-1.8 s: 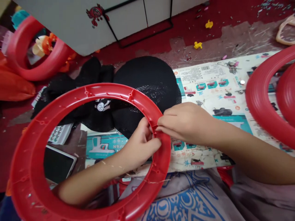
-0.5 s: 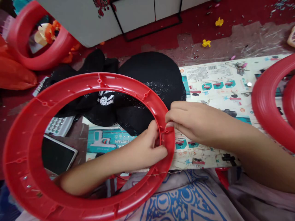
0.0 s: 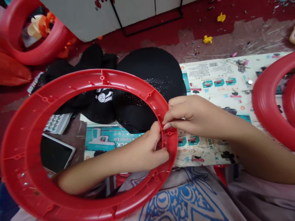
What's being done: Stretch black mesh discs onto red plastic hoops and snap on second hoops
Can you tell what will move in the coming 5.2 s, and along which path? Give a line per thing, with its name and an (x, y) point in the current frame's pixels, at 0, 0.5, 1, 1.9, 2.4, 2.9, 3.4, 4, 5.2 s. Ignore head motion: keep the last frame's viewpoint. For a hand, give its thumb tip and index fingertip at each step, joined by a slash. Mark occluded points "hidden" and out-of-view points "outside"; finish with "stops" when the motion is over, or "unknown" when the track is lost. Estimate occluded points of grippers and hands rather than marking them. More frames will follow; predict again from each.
red plastic hoop: (90, 146) (94, 147) (94, 149) (99, 152) (92, 146) (99, 145) (87, 143) (92, 146) (98, 146)
left hand: (167, 150)/(170, 133) (169, 151)/(169, 129) (169, 133)/(166, 121) (170, 131)/(167, 121) (169, 148)/(174, 129) (175, 139)/(175, 129) (166, 143)/(167, 126) (168, 153)/(171, 135) (176, 150)/(174, 127)
right hand: (170, 121)/(166, 130) (170, 121)/(168, 128) (167, 121)/(166, 127) (165, 121)/(164, 125) (166, 120)/(166, 123) (168, 118)/(171, 123) (166, 123)/(164, 125) (167, 122)/(167, 125) (170, 123)/(172, 126)

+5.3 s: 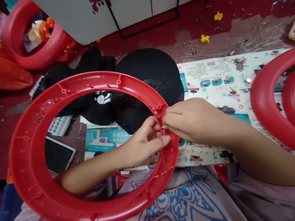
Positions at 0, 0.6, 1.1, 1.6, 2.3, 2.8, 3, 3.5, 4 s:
red plastic hoop: (94, 148) (85, 145) (88, 145) (88, 150) (89, 149) (89, 148) (90, 150) (93, 151) (97, 149)
left hand: (171, 139)/(168, 124) (161, 146)/(168, 128) (164, 153)/(168, 140) (163, 149)/(166, 138) (166, 151)/(166, 139) (166, 152)/(168, 142) (165, 153)/(166, 144) (168, 152)/(169, 143) (168, 155)/(170, 145)

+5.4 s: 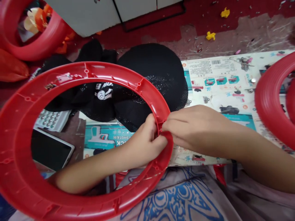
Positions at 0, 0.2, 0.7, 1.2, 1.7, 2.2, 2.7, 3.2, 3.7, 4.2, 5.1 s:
red plastic hoop: (84, 142) (81, 142) (80, 146) (75, 145) (81, 144) (83, 144) (89, 148) (79, 144) (86, 145) (84, 151) (89, 150)
left hand: (164, 136)/(166, 121) (163, 136)/(165, 122) (161, 133)/(165, 120) (164, 141)/(168, 131) (168, 147)/(170, 138) (169, 148)/(169, 137) (170, 131)/(164, 113) (164, 134)/(164, 118) (172, 146)/(170, 127) (167, 134)/(163, 123) (172, 146)/(170, 124)
right hand: (174, 131)/(173, 135) (171, 129)/(171, 132) (175, 124)/(168, 131) (170, 120)/(166, 123) (172, 126)/(172, 127) (167, 121)/(171, 123) (166, 125)/(167, 128) (174, 120)/(171, 123) (168, 120)/(168, 123) (166, 119)/(169, 120) (166, 118)/(171, 122)

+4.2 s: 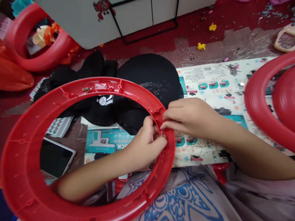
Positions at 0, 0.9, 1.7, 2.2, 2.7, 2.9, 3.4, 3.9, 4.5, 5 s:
red plastic hoop: (88, 152) (94, 151) (91, 149) (98, 153) (93, 150) (96, 150) (102, 155) (99, 151) (94, 147) (102, 151)
left hand: (166, 135)/(162, 125) (170, 146)/(168, 126) (164, 149)/(163, 131) (170, 132)/(163, 120) (166, 145)/(165, 133) (169, 144)/(166, 131) (169, 128)/(164, 117) (169, 142)/(167, 128) (165, 142)/(168, 124) (175, 144)/(173, 126)

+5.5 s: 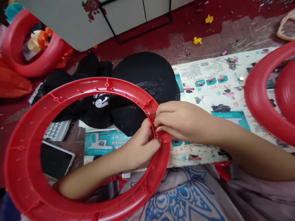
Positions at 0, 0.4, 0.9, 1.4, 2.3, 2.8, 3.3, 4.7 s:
red plastic hoop: (88, 151) (88, 153) (73, 148) (95, 153) (75, 158) (55, 165) outside (93, 145)
left hand: (160, 139)/(163, 124) (163, 141)/(166, 123) (157, 133)/(157, 113) (162, 153)/(166, 128) (160, 136)/(156, 109) (153, 130)/(146, 104) (87, 83)/(71, 68) (163, 83)/(155, 78)
right hand: (159, 124)/(158, 128) (160, 124)/(158, 127) (160, 130)/(163, 131) (157, 134)/(162, 138) (160, 123)/(163, 126) (161, 120)/(158, 121) (157, 128)/(155, 123) unknown

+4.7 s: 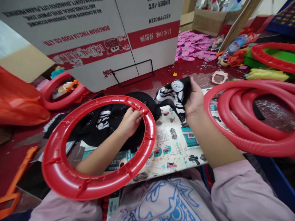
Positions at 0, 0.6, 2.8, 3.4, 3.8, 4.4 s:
red plastic hoop: (100, 146) (113, 121) (132, 144) (165, 135) (161, 132) (162, 132)
black mesh disc with Throw Ball logo: hidden (169, 108) outside (149, 140) (152, 135) (154, 135)
left hand: (145, 111)/(142, 108) (163, 99)/(160, 97) (95, 212)/(104, 203) (146, 107)/(147, 110) (145, 107)/(145, 110) (146, 108)/(144, 112)

